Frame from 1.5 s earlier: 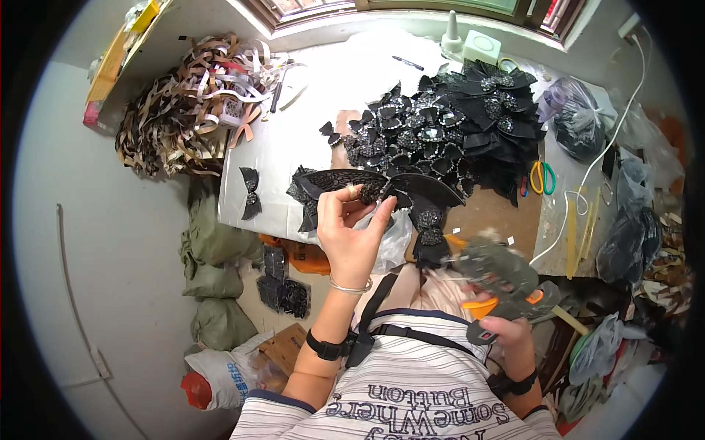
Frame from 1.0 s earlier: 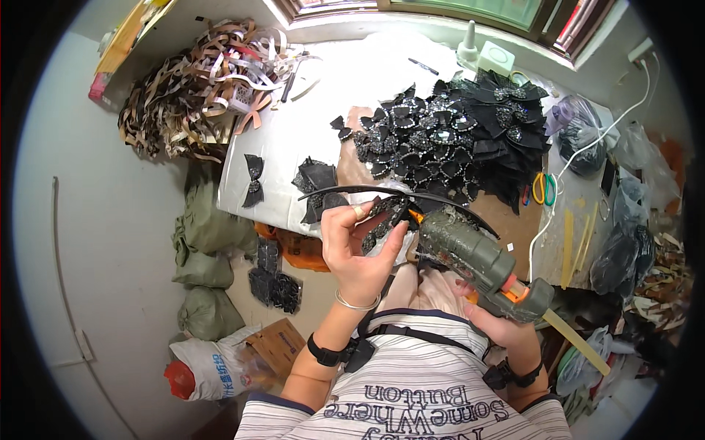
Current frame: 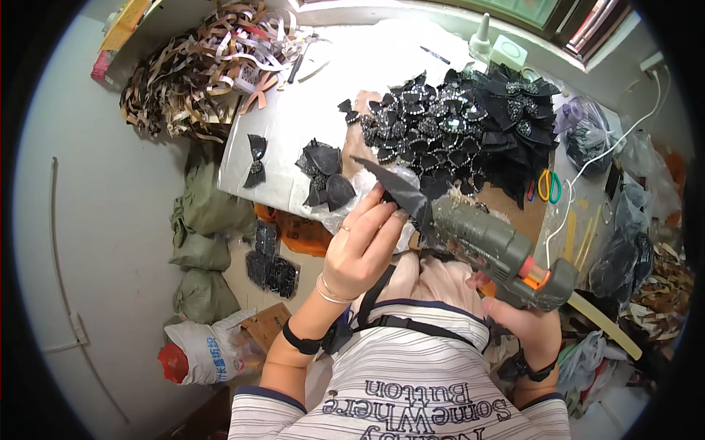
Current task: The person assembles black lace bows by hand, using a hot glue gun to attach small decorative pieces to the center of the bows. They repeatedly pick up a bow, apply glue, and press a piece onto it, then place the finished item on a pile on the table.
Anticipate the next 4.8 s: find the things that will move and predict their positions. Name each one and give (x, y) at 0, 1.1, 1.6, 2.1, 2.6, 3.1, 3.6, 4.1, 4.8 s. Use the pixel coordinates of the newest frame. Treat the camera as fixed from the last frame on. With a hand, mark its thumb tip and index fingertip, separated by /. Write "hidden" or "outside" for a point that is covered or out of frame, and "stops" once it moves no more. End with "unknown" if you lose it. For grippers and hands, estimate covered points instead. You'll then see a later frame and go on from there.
hot glue gun: (498, 251) (536, 234) (508, 237) (522, 243) stops
black lace bow: (399, 196) (388, 187) (381, 213) (427, 243) (424, 257) (425, 261) (423, 262) (393, 257) (337, 220)
left hand: (387, 225)/(398, 210) (382, 202)/(368, 170) (362, 207)/(383, 180) (402, 252)/(417, 237) (417, 288)/(414, 275) (424, 287)/(420, 275) (425, 286)/(422, 279) (403, 276)/(394, 274) (349, 239)/(344, 241)
right hand: (489, 305)/(487, 261) (527, 269)/(523, 253) (511, 242)/(513, 243) (450, 235)/(444, 220) (431, 255)/(427, 236) (432, 257)/(429, 239) (428, 252)/(424, 233) (399, 248)/(397, 227) (341, 219)/(341, 207)

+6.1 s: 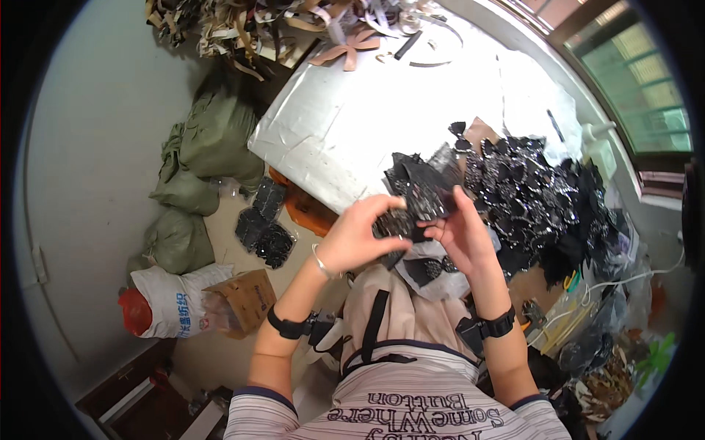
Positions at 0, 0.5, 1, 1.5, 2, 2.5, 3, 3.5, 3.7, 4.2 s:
hot glue gun: (533, 313) (533, 313) (527, 307) (522, 301) (517, 296) (568, 347) (533, 349) (532, 353) (535, 352) (563, 368)
black lace bow: (419, 207) (550, 333) (553, 370) (543, 352) (528, 326) (538, 312) (549, 320) (552, 332) (550, 331) (545, 345)
left hand: (404, 239)/(399, 205) (503, 337)/(495, 265) (533, 397)/(546, 328) (530, 378)/(541, 359) (533, 362)/(539, 342) (537, 344)/(541, 336) (539, 340)/(538, 336) (543, 355)/(538, 348) (535, 349)/(539, 352) (521, 371)/(530, 371)
right hand: (459, 193)/(432, 195) (541, 331)/(538, 319) (554, 370)/(561, 359) (559, 353)/(562, 326) (510, 319)/(520, 320) (546, 385)/(561, 358) (518, 395)/(529, 382) (519, 394)/(528, 388) (520, 397)/(534, 382) (549, 412)/(557, 395)

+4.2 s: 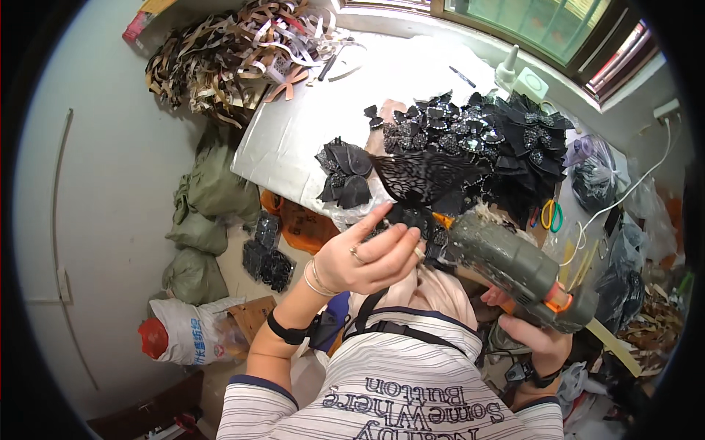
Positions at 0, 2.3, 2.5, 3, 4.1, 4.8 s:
black lace bow: (416, 203) (417, 233) (417, 239) (406, 243) (346, 176) (349, 171)
black lace bow: (445, 215) (445, 215) (445, 215) (445, 215) (445, 215) (452, 229)
left hand: (408, 247)/(417, 243) (415, 235)/(414, 222) (416, 239)/(416, 226) (398, 232)/(404, 220) (345, 176)/(335, 164) (455, 246)/(447, 237)
right hand: (508, 323)/(505, 291) (417, 271)/(416, 257) (420, 275)/(419, 263) (443, 251)/(422, 252) (464, 237)/(467, 238) (462, 233)/(462, 222)

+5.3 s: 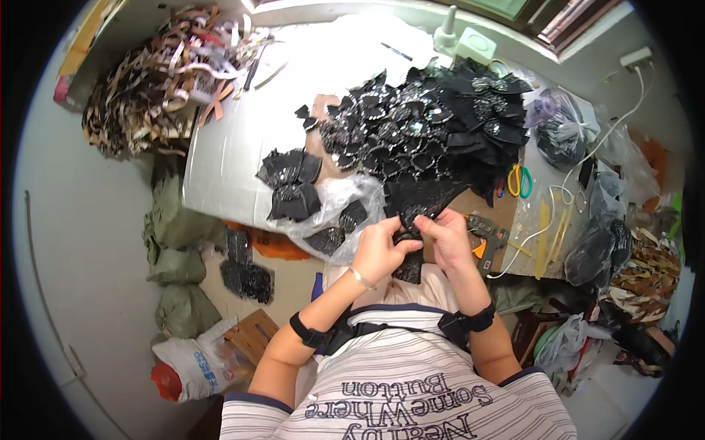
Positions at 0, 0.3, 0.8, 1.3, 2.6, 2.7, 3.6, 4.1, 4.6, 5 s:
black lace bow: (412, 223) (427, 225) (482, 99) (479, 94) (479, 94) (479, 94) hidden hidden hidden hidden
black lace bow: hidden hidden (409, 217) (406, 218) (441, 197) (455, 160) (479, 98) (479, 98) (479, 98) hidden
black lace bow: hidden hidden hidden hidden hidden hidden (404, 230) (421, 238) (425, 234) (478, 124)
left hand: (417, 246)/(406, 231) (426, 250)/(416, 238) (433, 143)/(420, 122) (412, 238)/(396, 224) (441, 225)/(430, 216) (434, 202)/(424, 192) (408, 254)/(404, 241) (424, 255)/(423, 248) (432, 254)/(430, 250) (403, 223)/(398, 205)
right hand: (417, 218)/(415, 210) (427, 227)/(426, 215) (494, 91)/(502, 95) (454, 202)/(452, 200) (444, 194)/(444, 184) (467, 146)/(468, 137) (419, 233)/(412, 238) (421, 226)/(417, 223) (434, 217)/(430, 217) (487, 109)/(491, 114)

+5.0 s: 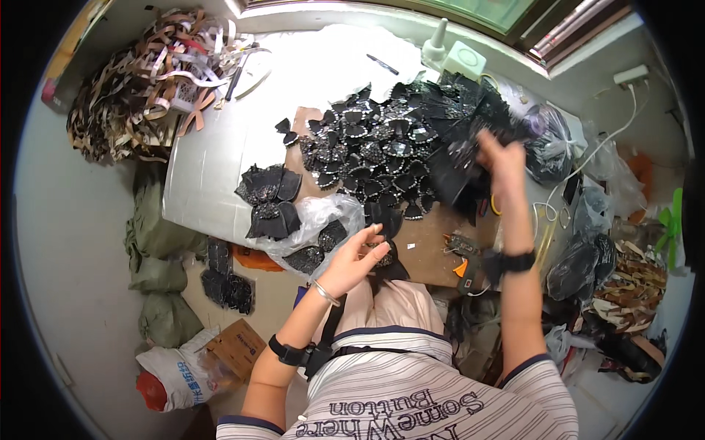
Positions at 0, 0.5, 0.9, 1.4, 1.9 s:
black lace bow: (468, 148) (483, 117) stops
black lace bow: (384, 244) (384, 244) (382, 246) (403, 268) (411, 267)
left hand: (385, 248)/(381, 228) (388, 258)/(370, 245) (380, 259)/(370, 241) (410, 283)/(402, 264) (414, 288)/(412, 266)
right hand: (479, 134)/(483, 138) (494, 175)/(496, 167) (384, 239)/(394, 235) (410, 259)/(405, 249) (413, 262)/(411, 250)

